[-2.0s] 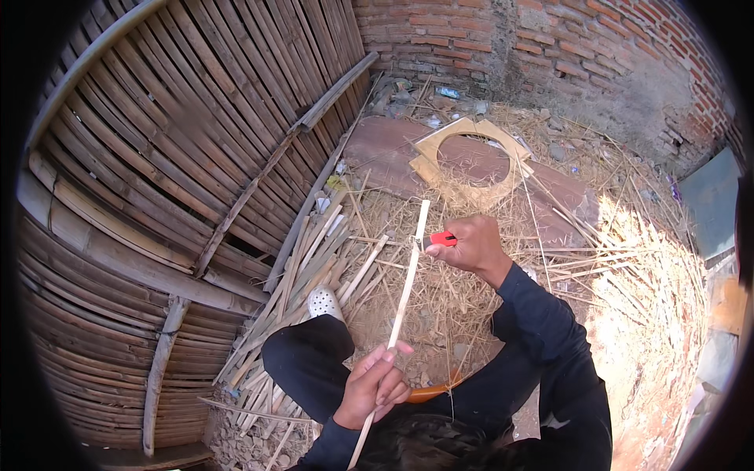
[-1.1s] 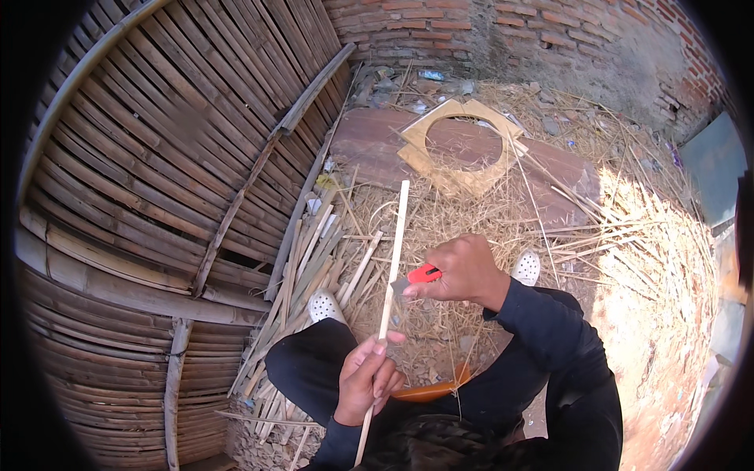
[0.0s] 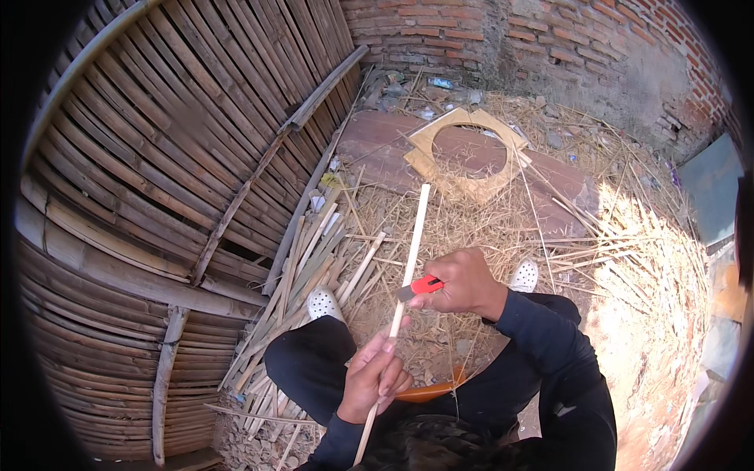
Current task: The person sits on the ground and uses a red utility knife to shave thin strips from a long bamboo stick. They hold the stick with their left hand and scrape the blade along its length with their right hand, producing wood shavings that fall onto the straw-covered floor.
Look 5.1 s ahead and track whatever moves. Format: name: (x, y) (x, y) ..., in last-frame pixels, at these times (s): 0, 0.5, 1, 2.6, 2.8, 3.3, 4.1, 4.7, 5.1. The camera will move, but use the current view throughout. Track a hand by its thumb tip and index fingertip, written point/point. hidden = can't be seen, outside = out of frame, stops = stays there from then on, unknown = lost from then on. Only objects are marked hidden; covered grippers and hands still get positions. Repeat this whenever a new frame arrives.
long thin bamboo strip: (397, 320) (395, 317) (394, 321) (392, 327) (396, 333) (400, 349) (417, 290) (410, 274) (423, 286)
red utility knife: (429, 284) (433, 264) (429, 264) (421, 293) (440, 239) (496, 172) (488, 178) (434, 268) (457, 210)
left hand: (389, 343)/(407, 322) (383, 344)/(400, 313) (385, 348)/(401, 314) (385, 356)/(398, 327) (385, 359)/(399, 330) (382, 379)/(395, 352) (394, 366)/(409, 352) (400, 362)/(398, 335) (401, 387)/(401, 361)
right hand: (412, 293)/(443, 275) (410, 292)/(443, 273) (407, 283)/(443, 266) (401, 305)/(428, 285) (412, 265)/(442, 254) (474, 163)/(490, 191) (474, 176)/(472, 195) (417, 282)/(449, 266) (435, 216)/(464, 221)

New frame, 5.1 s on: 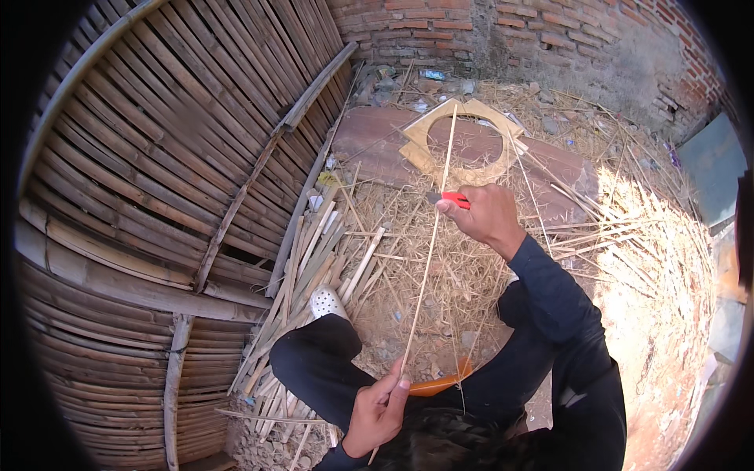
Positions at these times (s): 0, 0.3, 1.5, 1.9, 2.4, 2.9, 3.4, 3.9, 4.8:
long thin bamboo strip: (424, 280) (397, 278) (415, 303) (421, 291) (397, 277) (393, 289) (407, 301) (391, 294) (406, 299)
red utility knife: (456, 201) (420, 284) (495, 173) (465, 193) (417, 288) (417, 250) (438, 210) (428, 264) (435, 228)
left hand: (406, 383)/(405, 356) (389, 368)/(383, 341) (392, 390)/(399, 370) (398, 365)/(412, 353) (393, 340)/(389, 317) (390, 355)/(387, 331) (397, 373)/(396, 351) (383, 353)/(390, 333) (401, 367)/(401, 343)
right hand: (434, 209)/(465, 212) (401, 313)/(433, 287) (486, 160)/(493, 191) (442, 192)/(455, 209) (404, 304)/(433, 275) (399, 268)/(429, 257) (421, 218)/(449, 212) (412, 275)/(440, 261) (412, 249)/(443, 241)

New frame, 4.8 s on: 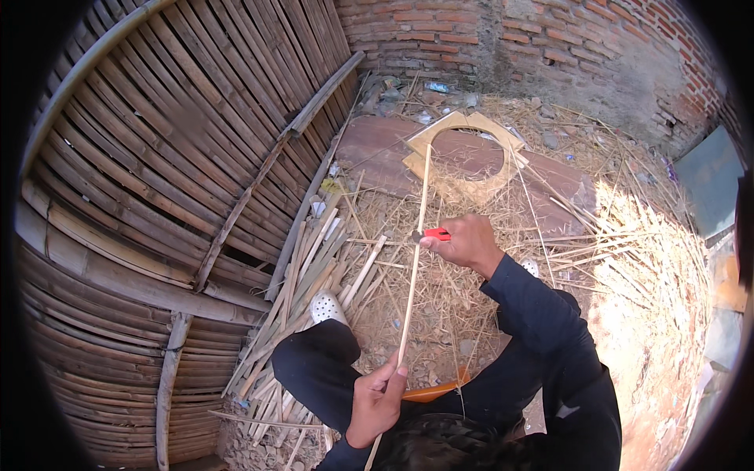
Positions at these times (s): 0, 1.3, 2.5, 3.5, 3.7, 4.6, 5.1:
long thin bamboo strip: (410, 303) (410, 296) (391, 292) (403, 293) (390, 287) (406, 312) (404, 295)
red utility knife: (438, 235) (440, 220) (418, 257) (433, 223) (414, 286) (515, 162) (433, 255)
left hand: (405, 369)/(404, 346) (398, 382)/(400, 359) (380, 347)/(397, 336) (387, 356)/(403, 345) (381, 351)/(398, 342) (390, 397)/(403, 382) (398, 363)/(401, 342)
right hand: (416, 255)/(445, 249) (424, 231)/(451, 223) (397, 287)/(428, 269) (408, 255)/(439, 250) (396, 314)/(426, 289) (495, 149)/(508, 180) (409, 288)/(441, 270)

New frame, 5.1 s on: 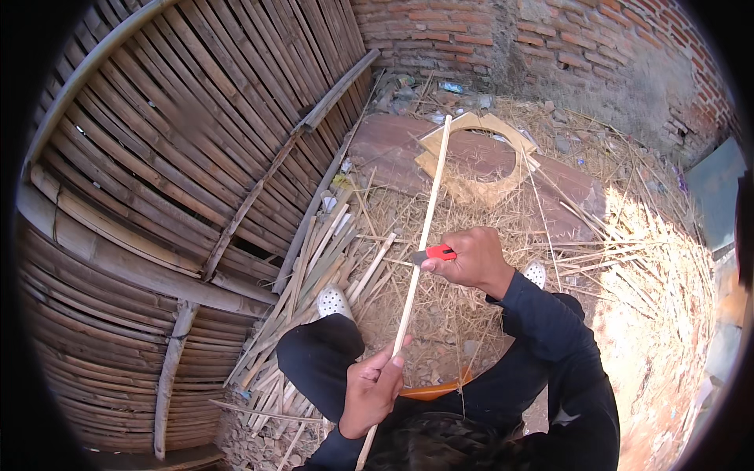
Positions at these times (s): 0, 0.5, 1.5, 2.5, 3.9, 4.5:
long thin bamboo strip: (411, 291) (405, 285) (406, 286) (426, 292) (403, 272) (393, 262)
red utility knife: (442, 253) (440, 253) (437, 272) (467, 199) (429, 273) (414, 290)
left hand: (401, 358)/(406, 338) (396, 357)/(403, 337) (395, 358)/(396, 336) (417, 378)/(418, 350) (393, 345)/(402, 329) (394, 342)/(390, 318)
right hand: (416, 285)/(448, 268) (417, 271)/(448, 259) (423, 276)/(453, 268) (465, 178)/(487, 192) (416, 282)/(438, 274) (397, 309)/(431, 291)

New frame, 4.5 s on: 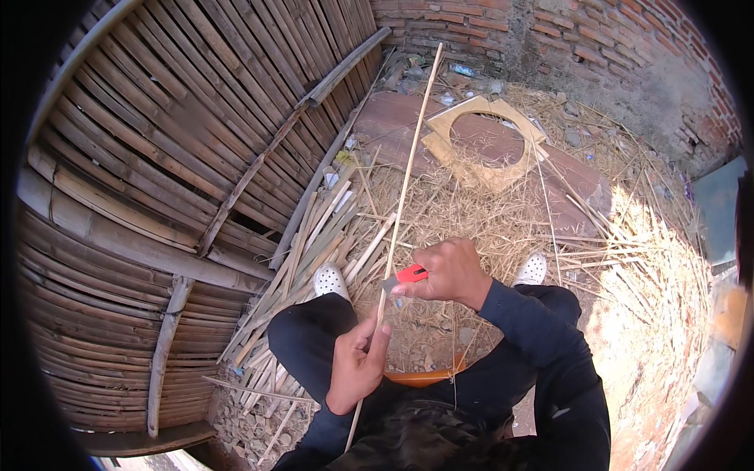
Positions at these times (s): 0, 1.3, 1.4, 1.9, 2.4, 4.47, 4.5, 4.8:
long thin bamboo strip: (394, 244) (399, 250) (392, 243) (397, 249) (399, 256) (392, 263) (391, 268) (399, 267)
red utility knife: (413, 274) (417, 253) (404, 295) (406, 297) (420, 248) (409, 260) (416, 244) (422, 239)
left hand: (389, 327)/(387, 302) (388, 324)/(402, 326) (384, 321)/(400, 325) (387, 324)/(400, 316) (391, 333)/(398, 320) (381, 337)/(379, 324) (381, 338)/(379, 325) (383, 348)/(381, 334)
right hand: (395, 293)/(431, 276) (395, 281)/(430, 263) (388, 308)/(423, 284) (390, 310)/(423, 286) (396, 276)/(428, 260) (394, 279)/(417, 259) (398, 263)/(423, 248) (413, 238)/(438, 233)

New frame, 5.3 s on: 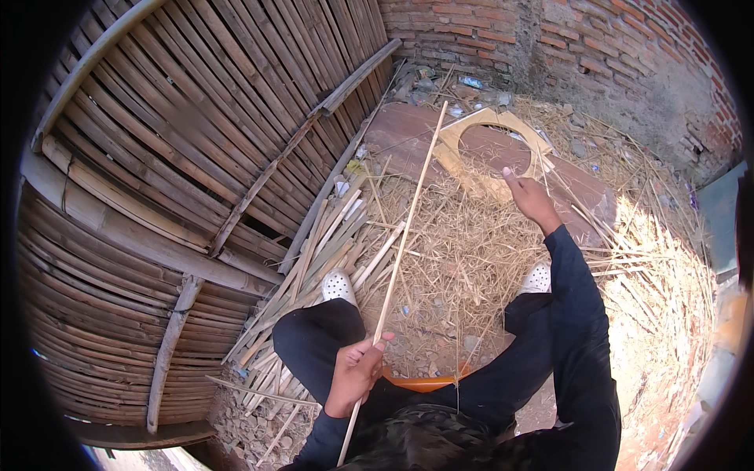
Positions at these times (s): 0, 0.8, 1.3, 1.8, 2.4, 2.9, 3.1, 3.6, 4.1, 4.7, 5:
long thin bamboo strip: (394, 280) (403, 259) (404, 263) (403, 267) (409, 273) (402, 277) (408, 264) (396, 241) (416, 246) (421, 248) (424, 256)
red utility knife: (516, 180) (422, 266) (415, 290) (432, 252) (421, 286) (471, 217) (423, 291) (447, 242) (426, 273) (429, 282) (445, 246)
left hand: (386, 344)/(396, 337) (395, 325)/(400, 311) (396, 333)/(399, 319) (391, 335)/(393, 321) (397, 342)/(399, 330) (387, 351)/(399, 340) (386, 338)/(400, 330) (378, 309)/(399, 307) (399, 315)/(414, 310) (401, 317)/(421, 320) (403, 332)/(423, 333)
right hand: (507, 175)/(521, 202) (407, 286)/(437, 275) (406, 288)/(433, 275) (413, 269)/(439, 261) (411, 290)/(436, 275) (450, 221)/(474, 233) (410, 304)/(441, 284) (423, 261)/(447, 255) (412, 274)/(444, 262) (416, 287)/(448, 278) (426, 257)/(453, 254)

